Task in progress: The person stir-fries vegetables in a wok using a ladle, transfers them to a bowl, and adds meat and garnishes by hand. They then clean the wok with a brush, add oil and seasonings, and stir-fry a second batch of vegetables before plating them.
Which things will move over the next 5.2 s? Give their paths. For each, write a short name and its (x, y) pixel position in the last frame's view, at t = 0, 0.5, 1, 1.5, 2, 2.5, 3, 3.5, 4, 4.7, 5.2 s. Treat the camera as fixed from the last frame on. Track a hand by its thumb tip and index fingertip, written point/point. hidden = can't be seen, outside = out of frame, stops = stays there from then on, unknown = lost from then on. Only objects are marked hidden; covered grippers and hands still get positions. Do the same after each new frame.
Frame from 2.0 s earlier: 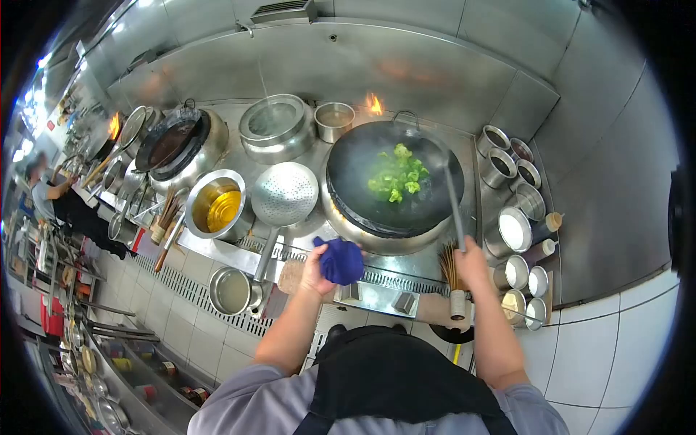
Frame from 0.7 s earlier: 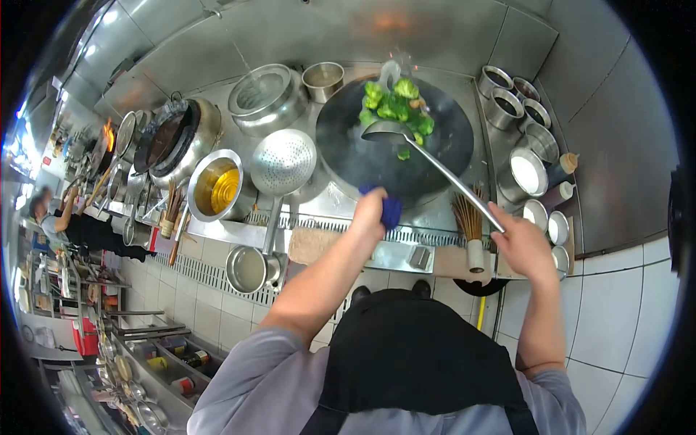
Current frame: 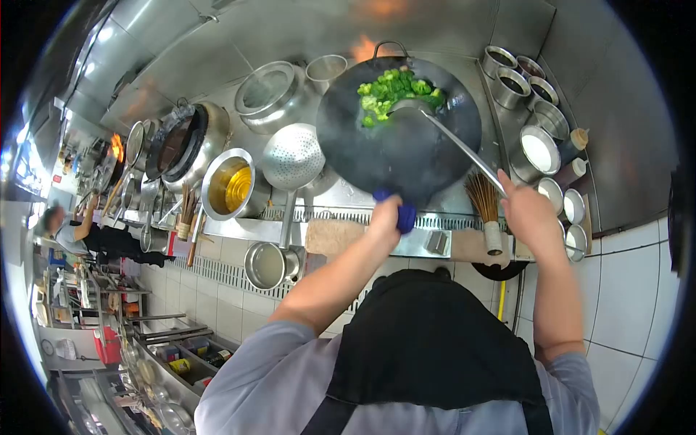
black wok: (398, 128) (401, 125) (403, 126) (397, 129) (401, 183) (277, 353) outside outside outside outside outside
long steel ladle with wooden grip: (447, 133) (447, 142) (449, 141) (491, 168) (442, 205) (298, 328) outside outside outside outside outside
blue cloth: (401, 214) (398, 197) (396, 210) (386, 221) (393, 263) (345, 385) outside outside outside outside outside
broccoli florets: (396, 94) (395, 108) (400, 103) (396, 109) (376, 184) (252, 349) outside outside outside outside outside
left hand: (400, 200)/(401, 197) (394, 182)/(397, 181) (395, 196)/(397, 195) (384, 210)/(381, 197) (395, 251)/(398, 250) (336, 388)/(336, 385) outside outside outside outside outside
right hand: (508, 205)/(503, 176) (504, 206)/(499, 178) (504, 210)/(503, 182) (519, 232)/(520, 220) (513, 245)/(490, 241) (390, 308)/(367, 315) (206, 424)/(211, 429) (184, 433)/(186, 433) (165, 410)/(168, 422) (155, 415)/(163, 429) (179, 424)/outside

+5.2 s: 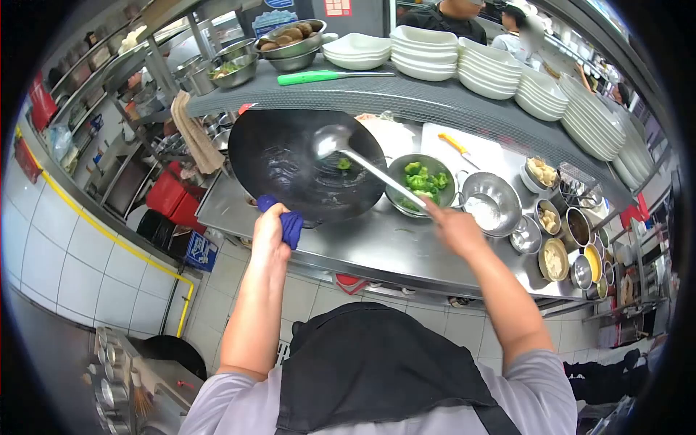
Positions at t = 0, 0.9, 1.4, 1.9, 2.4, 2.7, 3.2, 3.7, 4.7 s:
black wok: (307, 165) (202, 261) (143, 404) outside stops
long steel ladle with wooden grip: (375, 172) (299, 215) (164, 300) (122, 381) outside hidden hidden outside (126, 395)
blue cloth: (288, 225) (211, 341) (178, 418) outside outside outside stops
left hand: (283, 204)/(284, 207) (203, 330)/(207, 327) (168, 419)/(171, 417) outside outside (209, 433)/outside outside (142, 431)/(149, 434) (144, 430)/(150, 434)
right hand: (444, 227)/(426, 198) (365, 272)/(379, 272) (233, 292)/(236, 283) (152, 347)/(153, 343) (136, 428)/outside outside unknown

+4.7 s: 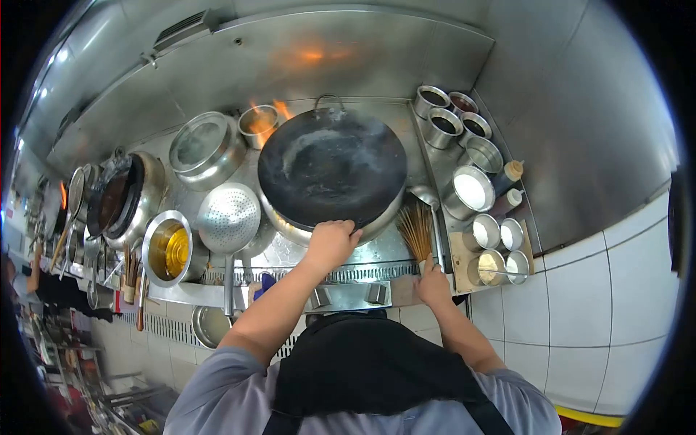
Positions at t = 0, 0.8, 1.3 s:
bamboo wok brush: (419, 239) (311, 192) (350, 172)
left hand: (359, 234)/(348, 234) (343, 257)/(340, 231) (340, 262)/(340, 230)
right hand: (420, 276)/(433, 257) (322, 199)/(321, 189) (361, 178)/(363, 170)

